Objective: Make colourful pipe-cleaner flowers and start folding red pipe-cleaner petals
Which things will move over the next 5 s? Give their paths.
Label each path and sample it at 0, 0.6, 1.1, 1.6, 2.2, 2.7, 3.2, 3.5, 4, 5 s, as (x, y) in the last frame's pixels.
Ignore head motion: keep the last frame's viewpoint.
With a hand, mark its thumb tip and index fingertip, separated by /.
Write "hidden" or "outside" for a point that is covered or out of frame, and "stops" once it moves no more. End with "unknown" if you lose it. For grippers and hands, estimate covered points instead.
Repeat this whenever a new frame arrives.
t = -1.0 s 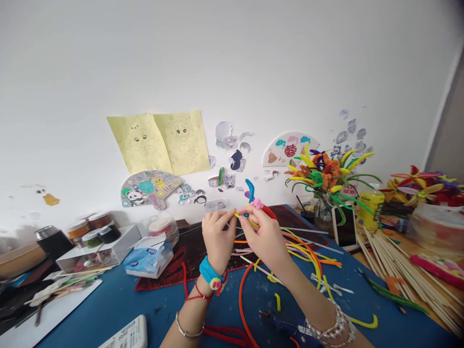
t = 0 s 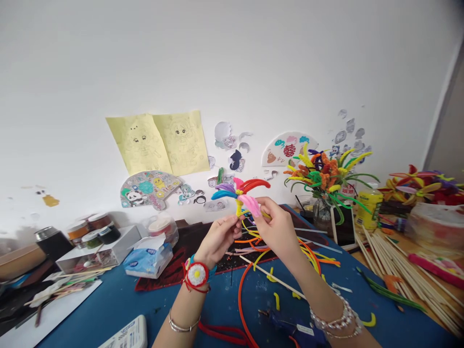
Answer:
multicoloured pipe-cleaner flower on a wire stem: (240, 198) (236, 197) (232, 197) (234, 200) (254, 203) (246, 217) (252, 205) (254, 198) (263, 203) (274, 216)
long yellow pipe cleaner: (257, 237) (230, 215) (224, 219) (226, 219) (271, 295) (265, 275) (270, 285) (267, 283) (265, 280) (254, 264)
left hand: (240, 216)/(244, 221) (228, 217)/(230, 215) (220, 219)/(223, 218) (221, 218)/(223, 218) (233, 230)/(241, 227) (240, 229)/(244, 225) (234, 219)/(235, 217) (235, 220)/(237, 217) (236, 222)/(240, 219) (247, 237)/(250, 239)
right hand: (254, 209)/(251, 208) (235, 229)/(222, 225) (231, 236)/(217, 231) (235, 233)/(223, 230) (249, 217)/(237, 210) (250, 213)/(242, 198) (251, 212)/(241, 195) (251, 214)/(240, 196) (248, 216)/(238, 196) (253, 214)/(236, 197)

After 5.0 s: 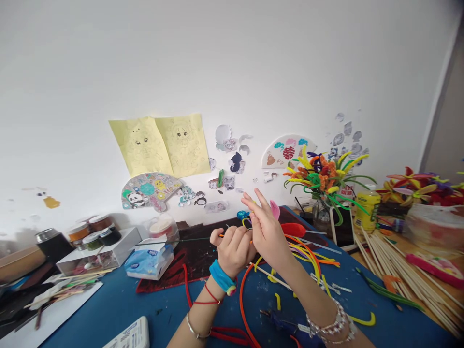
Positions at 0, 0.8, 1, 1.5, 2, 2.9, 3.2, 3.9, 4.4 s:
multicoloured pipe-cleaner flower on a wire stem: (276, 217) (281, 205) (281, 206) (267, 211) (253, 208) (266, 200) (270, 204) (230, 201) (197, 198)
long yellow pipe cleaner: (257, 263) (258, 215) (258, 215) (241, 214) (243, 216) (255, 217) (254, 214) (275, 217) (270, 243)
left hand: (249, 237)/(252, 239) (251, 223)/(246, 230) (249, 222)/(246, 235) (251, 231)/(255, 239) (244, 223)/(248, 232) (250, 225)/(253, 227) (249, 226)/(251, 234) unknown
right hand: (255, 215)/(239, 198) (261, 214)/(245, 196) (264, 216)/(245, 199) (253, 233)/(228, 221) (250, 231)/(226, 220) (264, 216)/(244, 209) (257, 219)/(238, 212) (273, 212)/(259, 207) (266, 211)/(252, 206)

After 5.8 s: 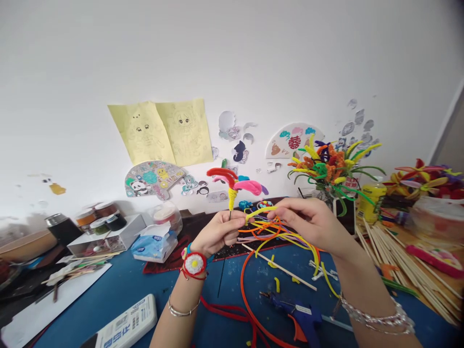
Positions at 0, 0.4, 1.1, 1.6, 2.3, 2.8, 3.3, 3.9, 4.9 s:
multicoloured pipe-cleaner flower on a wire stem: (232, 193) (237, 199) (245, 205) (227, 192) (230, 191) (217, 186) (207, 184) (214, 188) (260, 199)
long yellow pipe cleaner: (290, 218) (286, 215) (292, 237) (308, 276) (320, 275) stops
blue hot glue gun: (298, 314) (298, 314) (298, 314) (298, 314) (298, 314) (298, 314) (298, 314) (304, 332) (348, 337)
left hand: (244, 220)/(249, 223) (241, 228)/(241, 231) (252, 238)/(250, 241) (235, 209)/(233, 216) (226, 210)/(230, 219) (215, 207)/(220, 214) (206, 205)/(212, 213) (211, 208)/(217, 217) (249, 229)/(251, 224)
right hand: (276, 211)/(269, 222) (278, 207)/(271, 216) (282, 223)/(279, 230) (287, 249)/(281, 251) (309, 293)/(301, 284) outside outside outside outside/(337, 347)

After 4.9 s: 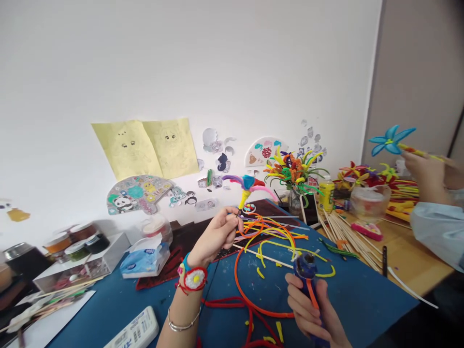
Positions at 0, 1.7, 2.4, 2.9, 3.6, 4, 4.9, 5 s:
multicoloured pipe-cleaner flower on a wire stem: (245, 195) (246, 202) (251, 229) (248, 231) (254, 238) (253, 238) (244, 232) (241, 230)
blue hot glue gun: (307, 276) hidden (280, 275) (268, 279) (264, 281) (264, 279) stops
left hand: (240, 217)/(240, 214) (236, 227)/(233, 229) (244, 261)/(245, 272) (245, 265)/(243, 279) (252, 270)/(249, 288) (252, 270)/(249, 288) (240, 266)/(241, 280) (237, 266)/(238, 280)

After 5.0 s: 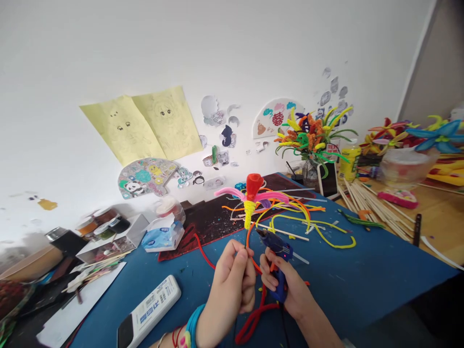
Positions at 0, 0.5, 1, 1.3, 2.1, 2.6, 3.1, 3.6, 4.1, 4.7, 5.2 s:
multicoloured pipe-cleaner flower on a wire stem: (249, 208) (251, 209) (248, 208) (250, 210) (249, 212) (249, 213) (238, 209) (232, 206) (234, 205) (239, 206) (240, 206)
blue hot glue gun: (278, 250) (292, 253) (298, 259) (295, 259) (294, 261) (295, 262) (294, 251) (286, 247) (288, 249) (309, 252) (306, 254)
left hand: (246, 246)/(248, 259) (244, 246)/(249, 261) (242, 248)/(242, 263) (242, 250)/(243, 265) (241, 252)/(244, 267) (241, 253)/(246, 268) (234, 246)/(240, 262) (229, 243)/(236, 258) (232, 240)/(236, 256) (236, 238)/(241, 253) (237, 239)/(242, 253)
right hand: (269, 253)/(270, 264) (272, 257)/(279, 269) (272, 262)/(284, 285) (270, 261)/(278, 280) (269, 265)/(280, 283) (269, 263)/(280, 281) (274, 251)/(271, 268) (283, 252)/(279, 258) (293, 280)/(291, 255) (316, 265)/(315, 263) (315, 265)/(312, 266)

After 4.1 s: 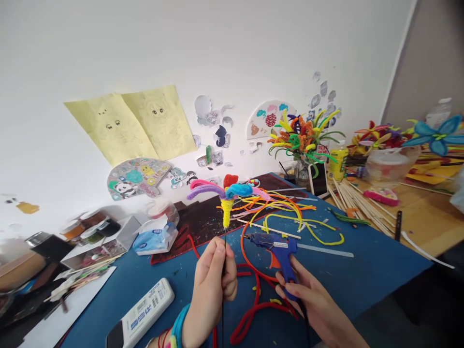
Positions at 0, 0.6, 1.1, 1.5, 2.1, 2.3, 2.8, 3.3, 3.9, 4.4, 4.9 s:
multicoloured pipe-cleaner flower on a wire stem: (227, 206) (232, 206) (233, 207) (230, 205) (226, 167) (216, 167) (199, 159) (199, 158) (223, 154) (230, 158) (246, 162)
long yellow pipe cleaner: (302, 221) (302, 221) (302, 221) (302, 221) (278, 205) (291, 205) (288, 207) (279, 192) (287, 199) (274, 191) (282, 189)
blue hot glue gun: (280, 248) (300, 250) stops
left hand: (226, 241)/(230, 256) (229, 239)/(234, 254) (230, 240)/(235, 253) (225, 236)/(230, 252) (236, 198)/(230, 215) (244, 192)/(235, 205) (244, 184)/(244, 185) (239, 185)/(240, 194) (230, 186)/(230, 199) (236, 193)/(237, 202) (247, 199)/(243, 207)
right hand: (285, 278)/(284, 253) (307, 263)/(306, 260) (306, 262)/(303, 263) (305, 249)/(303, 246) (267, 214)/(265, 217) (271, 188)/(264, 189) (260, 182)/(251, 182) (252, 191)/(248, 194) (263, 177)/(254, 177) (258, 188)/(255, 186) (266, 192)/(262, 194)

